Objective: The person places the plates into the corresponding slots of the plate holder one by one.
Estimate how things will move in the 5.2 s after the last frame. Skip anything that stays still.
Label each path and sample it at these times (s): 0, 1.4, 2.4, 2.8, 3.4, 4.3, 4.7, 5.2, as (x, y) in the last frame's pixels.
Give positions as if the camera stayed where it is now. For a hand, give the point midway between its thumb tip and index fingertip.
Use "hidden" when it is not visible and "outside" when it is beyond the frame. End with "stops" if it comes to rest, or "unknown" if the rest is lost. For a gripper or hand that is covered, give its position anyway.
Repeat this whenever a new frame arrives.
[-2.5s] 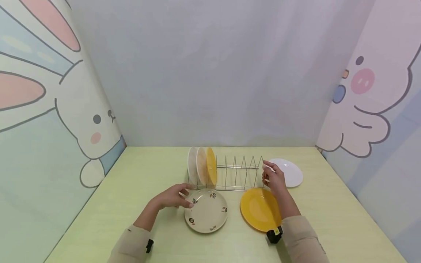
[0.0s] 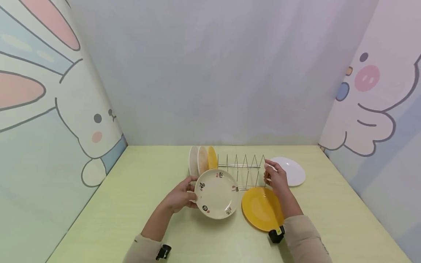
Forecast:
beige floral plate: (216, 194) (210, 156) (218, 160) (221, 162) (222, 165) stops
left hand: (199, 192) (199, 162) (212, 166) (217, 168) (221, 169) (215, 174) (205, 176) (190, 176)
right hand: (267, 164) (267, 164) (267, 164) (267, 164) (267, 163) (271, 165) (271, 170) (268, 180)

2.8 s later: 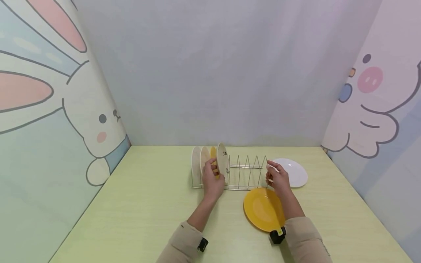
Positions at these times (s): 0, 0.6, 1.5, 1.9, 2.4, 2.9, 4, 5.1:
yellow plate: (265, 210) (265, 210) (265, 210) (265, 210) (265, 210) (265, 210) (266, 210) (264, 199)
left hand: (219, 168) (223, 170) (217, 174) (207, 176) (193, 176) (187, 172) (190, 168) (190, 167)
right hand: (269, 165) (269, 164) (273, 166) (273, 171) (270, 180) (256, 196) (249, 220) (267, 206)

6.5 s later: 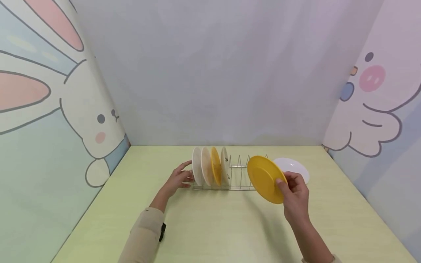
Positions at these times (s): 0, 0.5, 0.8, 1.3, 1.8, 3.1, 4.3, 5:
yellow plate: (267, 180) (254, 165) (247, 160) (239, 159) (237, 163) (234, 166) stops
right hand: (282, 178) (268, 165) (258, 160) (246, 163) (241, 168) (234, 171) (256, 179) (275, 177)

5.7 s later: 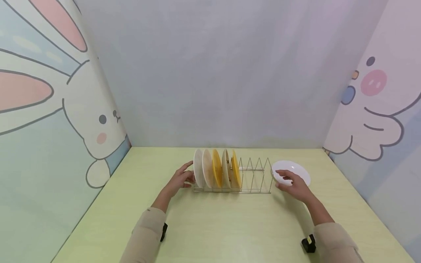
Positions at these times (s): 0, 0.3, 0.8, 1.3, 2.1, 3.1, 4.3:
white plate: (291, 175) (291, 175) (292, 174) (291, 174) (290, 167) (298, 163) (268, 152)
right hand: (279, 179) (279, 179) (281, 183) (282, 182) (298, 170) (311, 164) (280, 156)

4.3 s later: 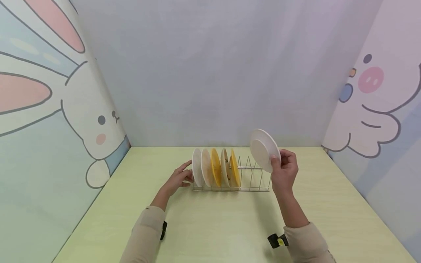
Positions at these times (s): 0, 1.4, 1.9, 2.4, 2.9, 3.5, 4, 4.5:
white plate: (265, 150) (246, 167) (244, 169) (244, 169) (244, 169) (244, 169) (245, 169) (241, 176)
left hand: (191, 168) (191, 168) (191, 168) (191, 167) (183, 165) (196, 176) (197, 173) (194, 167)
right hand: (277, 155) (247, 171) (245, 174) (249, 175) (267, 171) (271, 173) (269, 175) (262, 192)

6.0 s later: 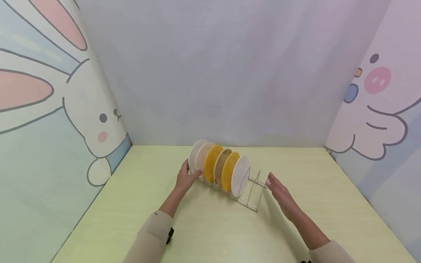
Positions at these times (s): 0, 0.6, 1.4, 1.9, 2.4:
white plate: (241, 176) (234, 181) (235, 181) (233, 182) (227, 185)
left hand: (196, 164) (193, 159) (200, 174) (203, 172) (206, 164)
right hand: (271, 180) (267, 193) (250, 165) (248, 171) (246, 186)

